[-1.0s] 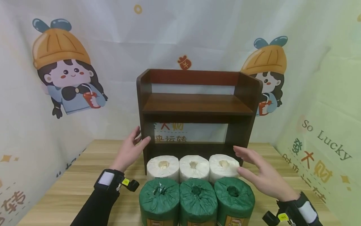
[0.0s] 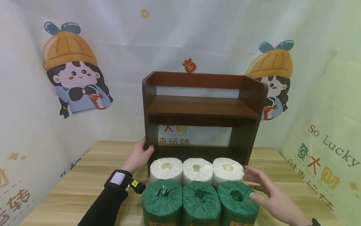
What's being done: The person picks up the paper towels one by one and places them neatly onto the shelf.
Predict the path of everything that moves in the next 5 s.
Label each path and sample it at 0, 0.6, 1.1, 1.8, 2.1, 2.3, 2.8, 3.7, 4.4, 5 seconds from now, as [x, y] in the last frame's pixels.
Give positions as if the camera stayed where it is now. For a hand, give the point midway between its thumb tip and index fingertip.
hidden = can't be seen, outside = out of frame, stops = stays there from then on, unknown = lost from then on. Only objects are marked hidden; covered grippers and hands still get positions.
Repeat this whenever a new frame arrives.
green-wrapped paper roll: [238, 207] [238, 207] [238, 208] [237, 208] [238, 207] [238, 207] [240, 207] [244, 204] [245, 188] [244, 165]
right hand: [237, 173] [234, 191] [233, 192] [231, 192] [231, 191] [231, 192] [235, 191] [239, 186] [240, 169] [239, 146]

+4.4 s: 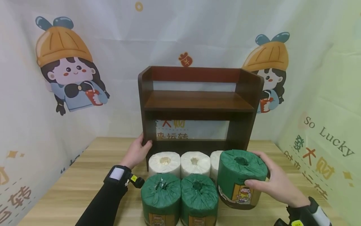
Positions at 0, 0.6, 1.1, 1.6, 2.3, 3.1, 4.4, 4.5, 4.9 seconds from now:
green-wrapped paper roll: [241, 180] [240, 157] [238, 127] [238, 105] [235, 97] [233, 91] [231, 86] stops
right hand: [236, 161] [236, 140] [236, 112] [238, 92] [235, 84] [231, 89] [228, 87] [228, 87] [229, 92]

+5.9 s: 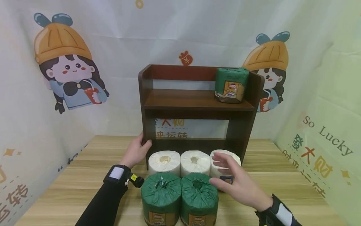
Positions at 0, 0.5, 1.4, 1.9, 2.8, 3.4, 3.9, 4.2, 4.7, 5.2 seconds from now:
green-wrapped paper roll: [199, 201] [199, 201] [199, 200] [201, 201] [204, 201] [207, 193] [210, 167] [211, 149] [212, 119] [212, 101]
right hand: [205, 161] [200, 182] [196, 189] [196, 190] [199, 189] [202, 179] [207, 156] [209, 139] [211, 112] [212, 95]

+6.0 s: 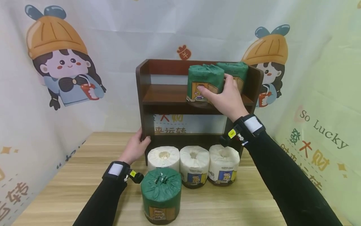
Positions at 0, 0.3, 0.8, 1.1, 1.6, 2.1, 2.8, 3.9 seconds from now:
green-wrapped paper roll: [205, 86] [204, 83] [202, 81] stops
right hand: [206, 83] [205, 84] [202, 87] [202, 88] [204, 89] [198, 102] [175, 162] [164, 184]

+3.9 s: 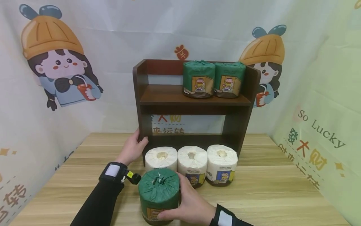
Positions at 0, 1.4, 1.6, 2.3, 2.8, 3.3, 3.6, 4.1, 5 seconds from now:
green-wrapped paper roll: [160, 196] [162, 197] [162, 197] [164, 187] [169, 169] [169, 145] [171, 126] [170, 102] [171, 87]
right hand: [162, 185] [162, 187] [163, 187] [164, 175] [170, 157] [170, 136] [172, 119] [172, 97] [175, 85]

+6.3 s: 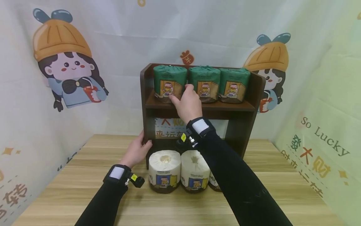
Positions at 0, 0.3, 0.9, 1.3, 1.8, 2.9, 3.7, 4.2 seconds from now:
right hand: [174, 92] [174, 93] [185, 102] [213, 111] [242, 122] [236, 133] stops

